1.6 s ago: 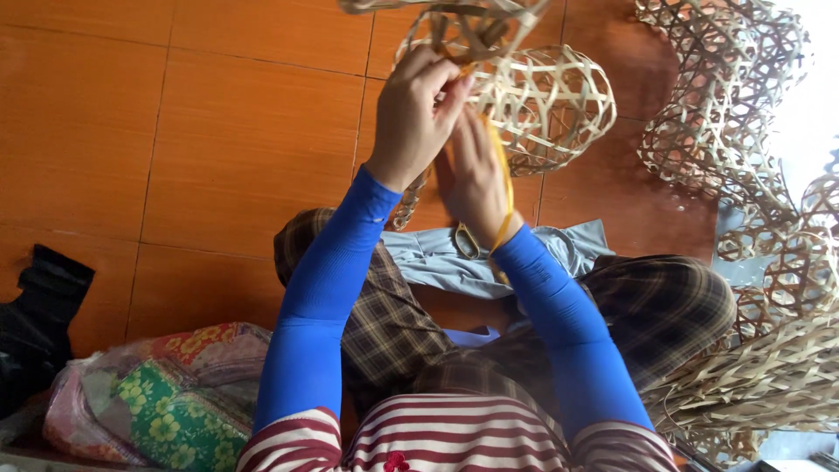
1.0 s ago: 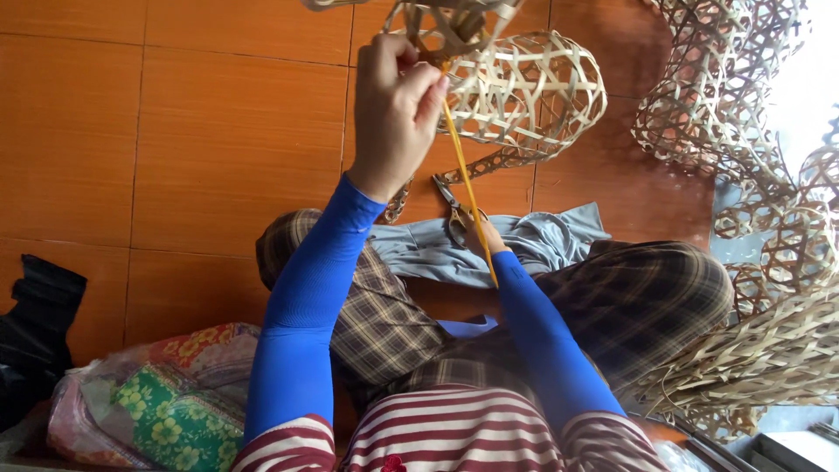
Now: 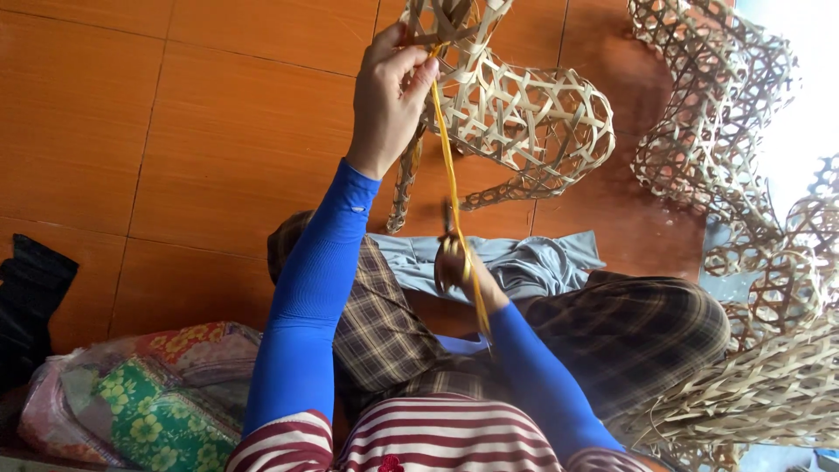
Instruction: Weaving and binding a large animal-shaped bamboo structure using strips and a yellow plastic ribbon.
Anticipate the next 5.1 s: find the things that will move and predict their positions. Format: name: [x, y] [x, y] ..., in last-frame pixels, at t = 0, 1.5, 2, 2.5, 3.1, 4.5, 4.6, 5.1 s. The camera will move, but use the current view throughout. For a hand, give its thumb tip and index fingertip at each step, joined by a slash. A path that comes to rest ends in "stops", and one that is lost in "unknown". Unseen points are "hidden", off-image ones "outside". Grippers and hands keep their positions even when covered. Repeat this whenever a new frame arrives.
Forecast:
woven bamboo animal frame: [505, 111] [504, 114] [477, 113] [459, 92] [413, 41] [461, 74] [462, 78] [473, 80]
metal scissors: [451, 243] [470, 256] [466, 272] stops
yellow plastic ribbon: [454, 197] hidden [511, 337] stops
narrow woven bamboo leg piece: hidden hidden hidden hidden [808, 325] [467, 202] [467, 205] [470, 197]
left hand: [437, 59]/[430, 71] [408, 80]/[408, 96] [396, 89]/[383, 112] [350, 73]/[348, 83] [341, 64]/[338, 58] [459, 102]/[426, 110] [454, 103]/[422, 109] [462, 98]/[429, 104]
right hand: [441, 259]/[440, 239] [461, 257]/[460, 258] [514, 268]/[531, 249] [686, 415]/[719, 439] [802, 344]/outside outside outside outside

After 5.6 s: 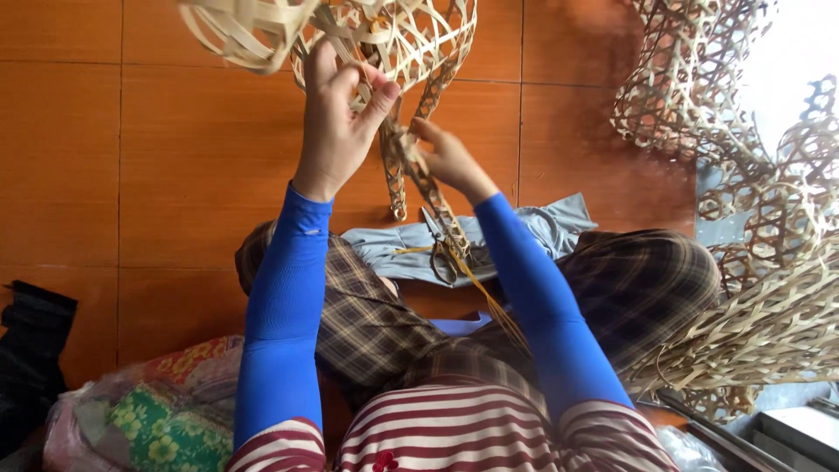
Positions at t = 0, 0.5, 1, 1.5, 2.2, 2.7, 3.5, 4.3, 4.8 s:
woven bamboo animal frame: [387, 39] outside [588, 34] [587, 60] [518, 54] [499, 40] [488, 52] [512, 56] [518, 64]
narrow woven bamboo leg piece: [419, 173] [405, 167] [338, 155] [345, 163] [354, 190] [362, 190] [374, 189] [365, 153] [373, 133]
left hand: [399, 87]/[377, 91] [376, 110]/[390, 114] [445, 134]/[434, 101] [458, 125]/[464, 95] [452, 128]/[451, 104] [447, 121]/[439, 116] [450, 125]/[424, 119] [455, 135]/[443, 129] [469, 125]/[444, 133]
right hand: [409, 146]/[416, 121] [455, 40]/outside [565, 114]/[593, 63] [560, 120]/[571, 98] [505, 147]/[521, 112] [584, 83]/outside [525, 85]/[558, 19] [551, 87]/[587, 33] [578, 92]/[607, 33]

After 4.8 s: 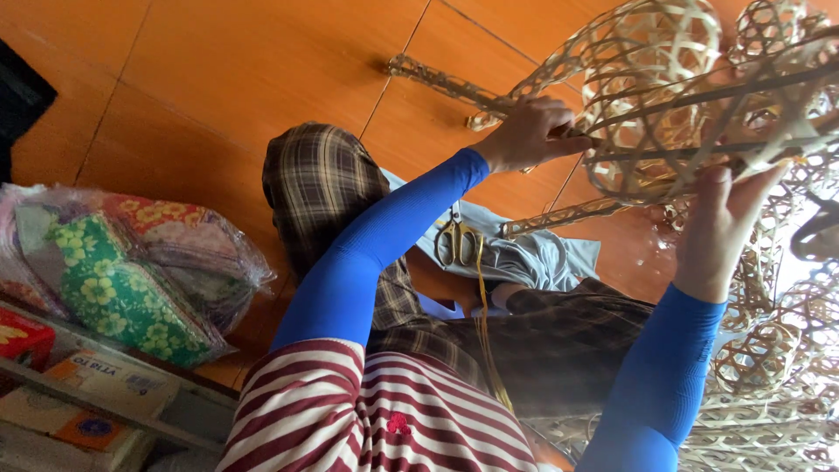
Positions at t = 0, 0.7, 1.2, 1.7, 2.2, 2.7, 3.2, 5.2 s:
woven bamboo animal frame: [675, 118] [682, 115] [733, 125] [723, 134] [719, 139] [703, 138] [727, 148] [628, 109]
narrow woven bamboo leg piece: [488, 102] [482, 103] [477, 120] [443, 175] [497, 171] [555, 166] [619, 161] [507, 142]
left hand: [589, 147]/[551, 141] [580, 148]/[554, 135] [588, 147]/[580, 135] [596, 164]/[583, 162] [601, 164]/[601, 160] [596, 174]/[587, 171] [602, 171]/[583, 182] [561, 63]/[540, 110]
right hand: [724, 176]/[775, 137] [724, 160]/[777, 154] [739, 178]/[788, 165] [747, 174]/[791, 152] [775, 170]/[805, 139] [750, 170]/[802, 132] outside/[834, 142] unknown

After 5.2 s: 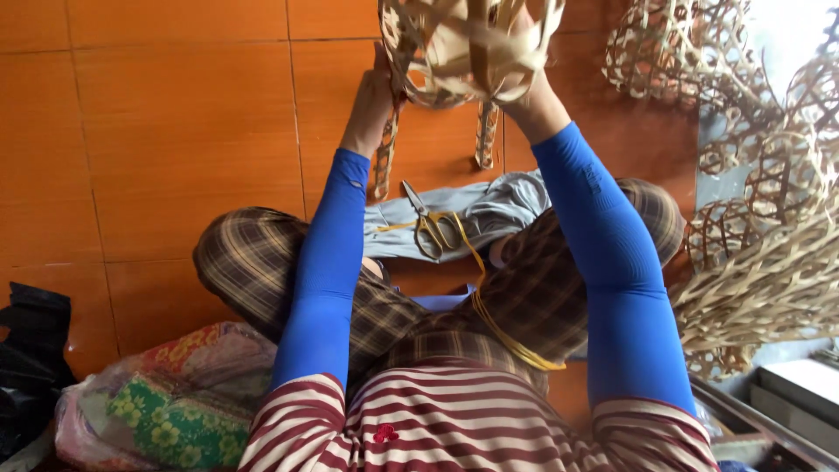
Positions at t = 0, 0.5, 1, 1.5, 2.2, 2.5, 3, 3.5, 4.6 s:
woven bamboo animal frame: [465, 46] [461, 23] outside outside [457, 37] [451, 56] [452, 87] [456, 90] outside
yellow plastic ribbon: [477, 295] [477, 295] [477, 295] [477, 295] [477, 295] [477, 295] [477, 295] [477, 295] [453, 264]
narrow woven bamboo leg piece: [388, 142] [387, 132] [388, 142] [379, 157] [380, 148] [381, 145] [388, 135] [387, 131] [378, 160]
left hand: [378, 51]/[398, 95] [375, 47]/[396, 95] [382, 67]/[397, 108] [384, 71]/[392, 112] [393, 63]/[395, 98] [381, 56]/[396, 94] [382, 68]/[401, 90] [393, 71]/[405, 91] [367, 65]/[391, 74]

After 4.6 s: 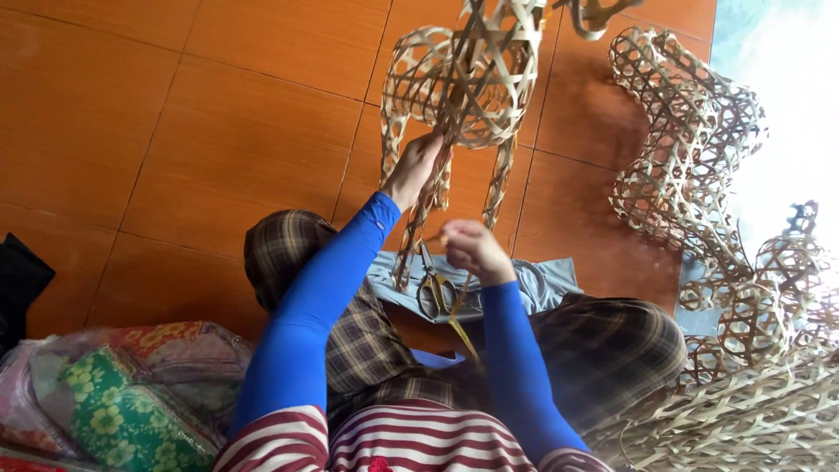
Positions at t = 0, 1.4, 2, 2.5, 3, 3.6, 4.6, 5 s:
woven bamboo animal frame: [472, 85] [466, 78] [436, 97] [434, 109] [466, 113] [471, 116] [495, 127] [487, 127]
yellow plastic ribbon: [459, 321] [507, 323] [557, 298] [558, 319] [545, 337] [545, 337] [548, 298] [550, 298]
narrow woven bamboo leg piece: [422, 210] [438, 213] [438, 222] [435, 250] [435, 241] [452, 236] [462, 242] [458, 245]
left hand: [441, 132]/[455, 144] [437, 140]/[453, 152] [438, 148]/[452, 162] [434, 153]/[442, 170] [454, 170]/[461, 184] [464, 177]/[474, 187] [472, 205]/[480, 184] [466, 198]/[461, 197]
right hand: [447, 237]/[440, 240] [403, 429]/[368, 372] [533, 170]/[529, 175] [502, 208]/[494, 199] [488, 190]/[490, 188] [502, 180]/[507, 168] [500, 192]/[495, 195] [493, 197]/[484, 183]

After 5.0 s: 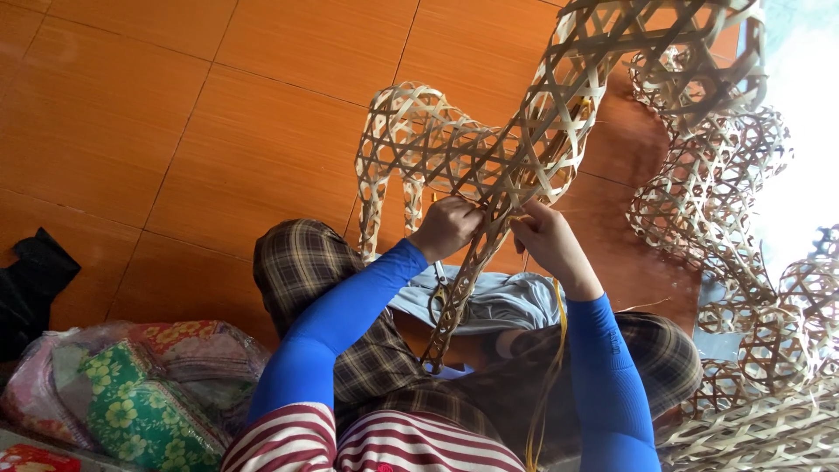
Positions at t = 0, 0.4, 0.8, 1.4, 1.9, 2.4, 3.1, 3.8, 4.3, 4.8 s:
woven bamboo animal frame: [511, 151] [513, 149] [493, 151] [497, 147] [494, 151] [492, 155] [502, 150] [499, 154] [498, 159] [488, 148]
yellow plastic ribbon: [561, 328] [554, 370] [548, 342] [522, 331] [496, 322] [505, 324] [503, 319] [505, 323] [501, 328] [530, 316]
narrow woven bamboo leg piece: [472, 265] [467, 270] [462, 273] [460, 277] [460, 279] [463, 282] [470, 277] [465, 286] stops
right hand: [512, 222]/[504, 207] [509, 221]/[507, 209] [510, 225]/[518, 209] [480, 241]/[484, 235] [500, 223]/[495, 208] [495, 230]/[495, 215] [517, 214]/[517, 214] [508, 221]/[503, 226] [495, 236]/[503, 226] [494, 229]/[491, 219]

